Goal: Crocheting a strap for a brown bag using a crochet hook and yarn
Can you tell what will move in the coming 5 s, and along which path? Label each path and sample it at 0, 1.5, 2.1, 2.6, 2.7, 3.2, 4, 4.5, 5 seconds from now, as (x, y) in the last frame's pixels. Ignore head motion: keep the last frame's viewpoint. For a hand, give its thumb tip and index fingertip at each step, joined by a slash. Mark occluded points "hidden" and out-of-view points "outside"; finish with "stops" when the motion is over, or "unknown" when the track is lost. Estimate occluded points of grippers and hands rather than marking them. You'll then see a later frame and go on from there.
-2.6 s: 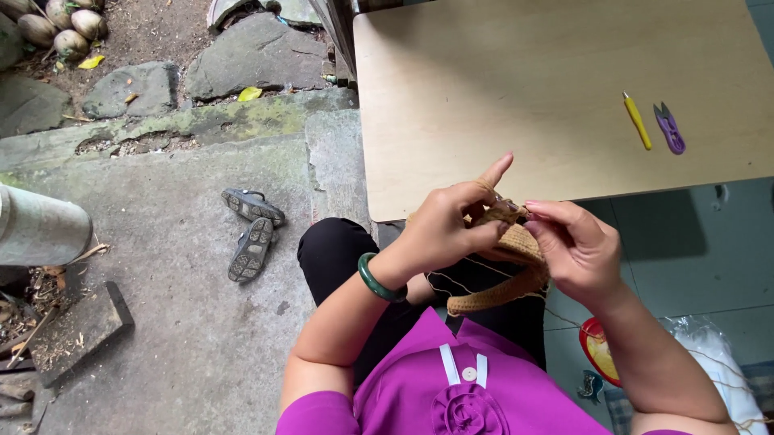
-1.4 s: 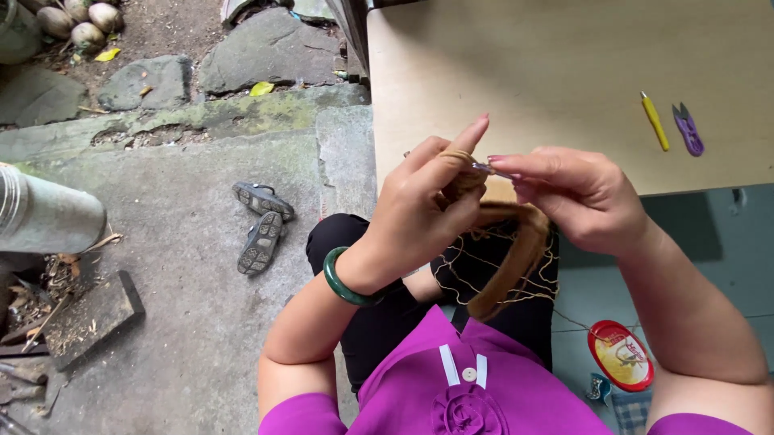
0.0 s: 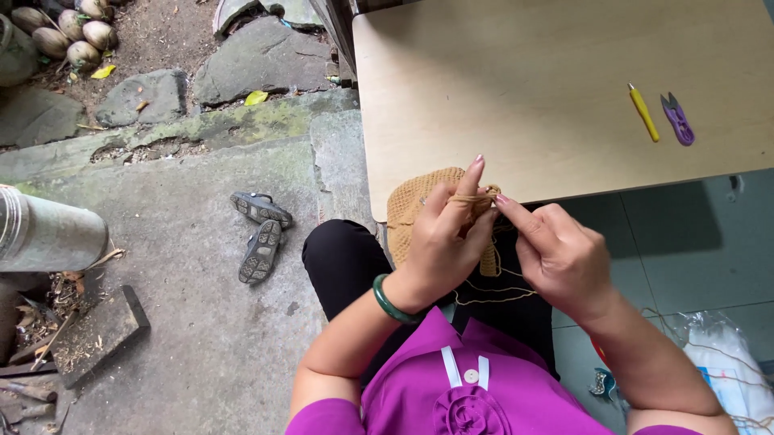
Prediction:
brown crocheted bag: (417, 208) (425, 206) (435, 252) (436, 254) (440, 256) (445, 261) (439, 202) (470, 260) (449, 210)
pink-handled crochet hook: (503, 203) (526, 217) (532, 215) (544, 232) (545, 228) (522, 225) (515, 200) (558, 224) (548, 227)
brown yarn strand: (496, 292) (499, 292) (511, 291) (512, 292) (513, 292) (512, 291) (511, 292) (515, 291) (503, 293)
left hand: (491, 210)/(481, 165) (495, 222)/(518, 156) (493, 225)/(507, 155) (495, 229)/(509, 219) (500, 226)/(502, 218) (501, 233)/(516, 223) (509, 213)/(509, 174) (505, 215)/(494, 139) (521, 230)/(544, 167)
right hand: (524, 224)/(497, 202) (526, 227)/(506, 197) (541, 224)/(534, 211) (562, 248)/(548, 230) (554, 240)/(537, 209) (578, 232)/(531, 222) (528, 221)/(511, 197) (569, 225)/(527, 203) (554, 237)/(535, 199)

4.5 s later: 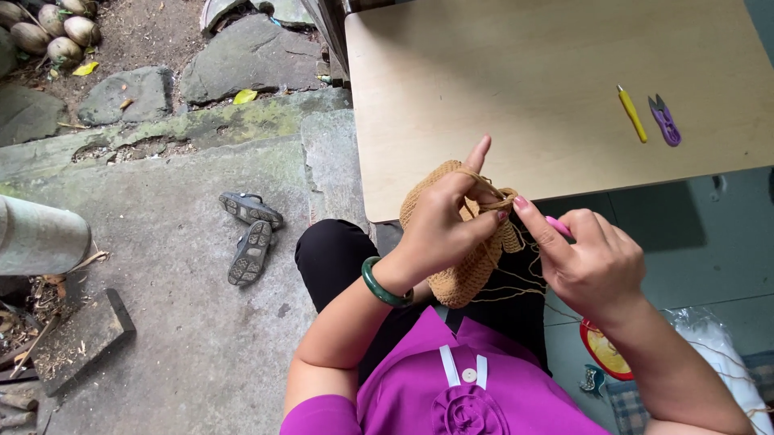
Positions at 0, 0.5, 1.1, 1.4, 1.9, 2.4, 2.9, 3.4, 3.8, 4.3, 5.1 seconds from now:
brown crocheted bag: (466, 260) (444, 210) (448, 261) (439, 261) (461, 273) (475, 286) (515, 285) (491, 272) (464, 288) (473, 288) (440, 280)
pink-handled crochet hook: (551, 224) (542, 226) (543, 219) (554, 236) (544, 232) (563, 243) (545, 228) (533, 221) (546, 239) (527, 225) (557, 256)
brown yarn strand: (510, 290) (498, 292) (480, 295) (475, 296) (500, 292) (514, 294) (502, 235) (527, 289) stops
left hand: (499, 214)/(489, 139) (516, 229)/(539, 166) (505, 230)/(503, 218) (499, 238)/(527, 168) (515, 237)/(512, 227) (512, 246)/(517, 236) (527, 241)/(522, 190) (508, 227)/(492, 144) (492, 232)/(503, 223) (522, 252)/(512, 232) (504, 268)/(533, 203)
right hand: (562, 224)/(521, 203) (548, 237)/(529, 198) (554, 227)/(547, 217) (592, 238)/(565, 233) (560, 247)/(540, 224) (600, 243)/(548, 239) (573, 243)/(544, 225) (530, 229)/(533, 218) (570, 258)/(552, 240) (533, 245)/(530, 229) (572, 270)/(559, 247)

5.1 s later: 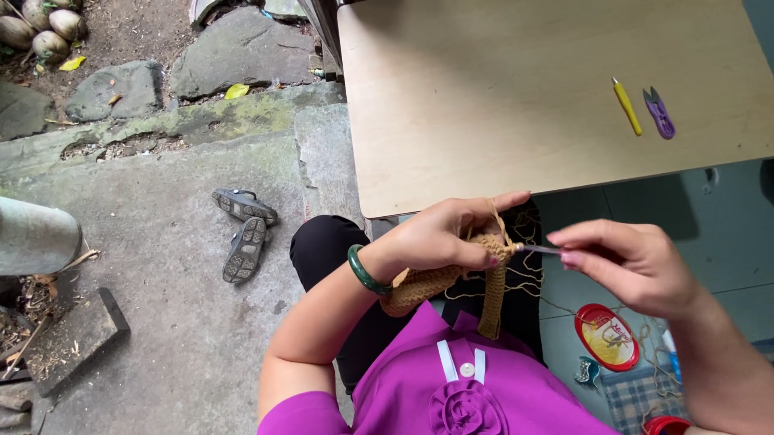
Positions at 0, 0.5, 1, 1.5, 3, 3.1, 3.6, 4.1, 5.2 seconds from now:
brown crocheted bag: (435, 275) (454, 272) (460, 285) (474, 286) (542, 197) (532, 186) (455, 197) (452, 209) (468, 245)
pink-handled crochet hook: (551, 250) (534, 230) (535, 226) (541, 235) (604, 126) (585, 119) (523, 123) (511, 165) (493, 181)
brown yarn strand: (518, 285) (495, 286) (491, 205) (482, 213) (393, 226) (380, 210) (407, 86) (486, 267) (455, 175)
left hand: (499, 263)/(529, 197) (503, 250)/(526, 202) (508, 255)/(514, 181) (496, 211)/(504, 223) (282, 321)/(279, 289) (266, 302)/(247, 266) (326, 74)/(320, 54) (470, 178)/(500, 108) (471, 208)/(447, 145)
right hand: (567, 265)/(554, 241) (542, 242)/(527, 218) (544, 241)/(531, 216) (524, 248)/(523, 231) (588, 146)/(568, 140) (569, 138)/(549, 132) (511, 141)/(512, 92) (502, 181)/(506, 116) (486, 195)/(508, 157)

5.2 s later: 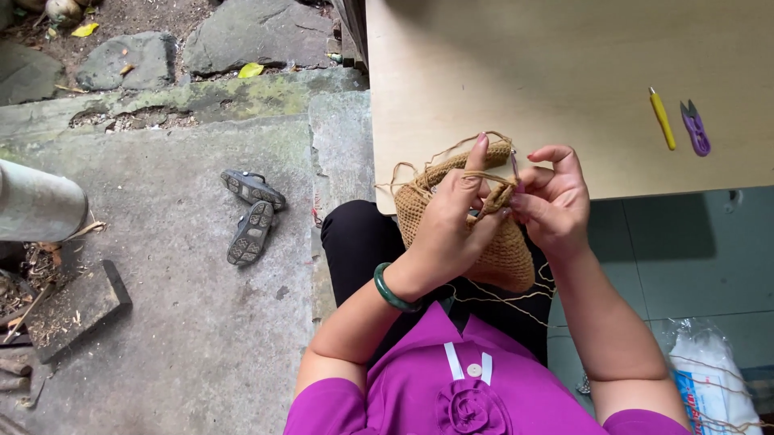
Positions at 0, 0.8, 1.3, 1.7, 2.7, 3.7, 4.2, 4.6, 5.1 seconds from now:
brown crocheted bag: (490, 248) (482, 228) (439, 290) (418, 302) (423, 317) (416, 309) (424, 312) stops
pink-handled crochet hook: (519, 184) (518, 177) (466, 221) (456, 239) (465, 281) (465, 251) (507, 253) (510, 251) (482, 264)
brown yarn strand: (484, 175) (472, 161) (497, 300) (484, 293) (449, 247) (493, 295) (499, 296) (498, 296) (448, 238)
left hand: (497, 210)/(480, 144) (499, 194)/(462, 116) (448, 252)/(431, 163) (439, 260)/(421, 194) (436, 293)/(440, 291) (450, 263)/(435, 190) (461, 267)/(454, 205) (462, 262)/(465, 209) (468, 264)/(446, 198)
right hand: (510, 198)/(537, 159) (496, 192)/(521, 140) (466, 229)/(461, 205) (460, 243)/(451, 226) (455, 286)/(466, 262) (492, 251)/(468, 247) (511, 243)/(468, 249) (505, 260)/(475, 242) (480, 267)/(478, 256)

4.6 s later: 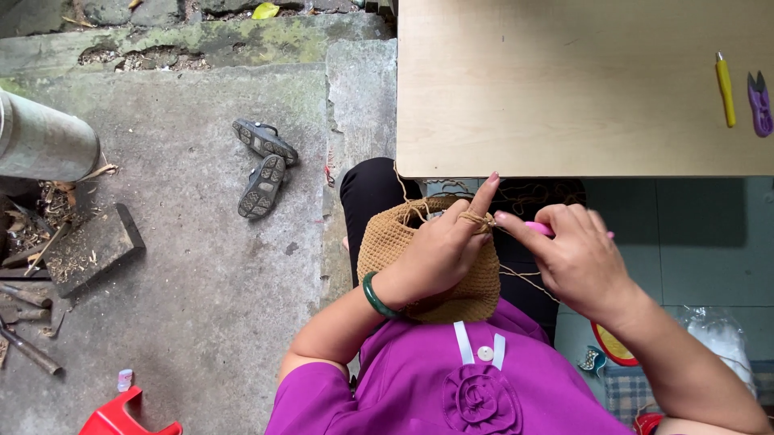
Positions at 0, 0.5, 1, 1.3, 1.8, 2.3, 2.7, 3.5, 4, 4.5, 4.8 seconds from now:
brown crocheted bag: (445, 288) (445, 282) (445, 276) (443, 280) (438, 283) (435, 275) (435, 275) (432, 273) (437, 273) (436, 279) (444, 284)
pink-handled crochet hook: (537, 227) (502, 238) (509, 230) (519, 233) (514, 243) (502, 225) (514, 226) (516, 232) (513, 223) (491, 231) (531, 236)
brown yarn strand: (520, 274) (472, 209) (468, 199) (516, 273) (518, 274) (507, 271) (514, 271) stops
left hand: (484, 235)/(495, 179) (489, 237)/(475, 166) (489, 237)/(464, 157) (484, 233)/(482, 159) (490, 256)/(499, 173) (482, 238)/(487, 181) (483, 246)/(496, 178) (477, 251)/(495, 230) (485, 236)/(489, 215) (477, 237)/(489, 181) (476, 233)/(488, 183)
right hand: (529, 236)/(500, 216) (500, 242)/(498, 229) (507, 234)/(508, 223) (541, 242)/(528, 237) (518, 248)/(500, 220) (499, 233)/(500, 213) (537, 230)/(521, 227) (537, 237)/(523, 236) (514, 229)/(503, 204) (553, 248)/(495, 231) (552, 246)/(494, 226)

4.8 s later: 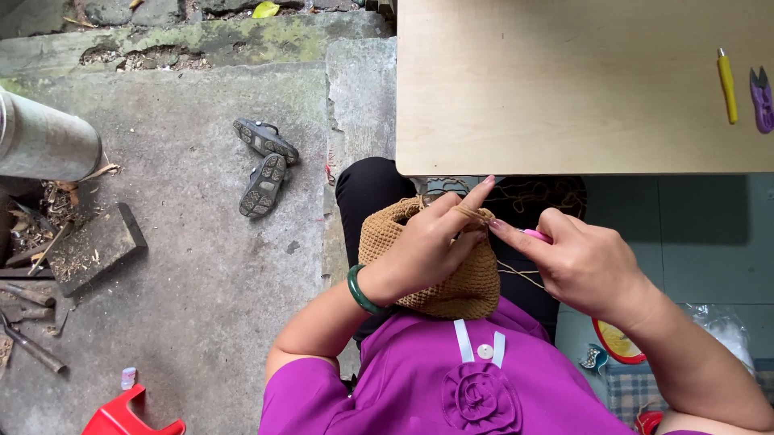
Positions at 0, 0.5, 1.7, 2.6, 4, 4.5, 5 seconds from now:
brown crocheted bag: (445, 283) (464, 278) (451, 282) (437, 276) (447, 275) (462, 263) (464, 259)
pink-handled crochet hook: (532, 234) (499, 229) (502, 235) (524, 242) (476, 215) (531, 221) (525, 226)
brown yarn strand: (518, 272) (467, 222) (512, 270) (517, 271) (518, 274) (528, 277) (469, 210)
left hand: (477, 232)/(488, 181) (482, 235)/(488, 187) (487, 234)/(497, 174) (481, 246)/(516, 204) (464, 217)/(479, 162) (478, 222)/(481, 166) (485, 228)/(490, 169)
right hand: (553, 244)/(495, 224) (497, 237)/(485, 218) (504, 234)/(493, 209) (554, 245)/(531, 238) (492, 226)/(477, 213) (548, 220)/(492, 213) (522, 229)/(494, 214)

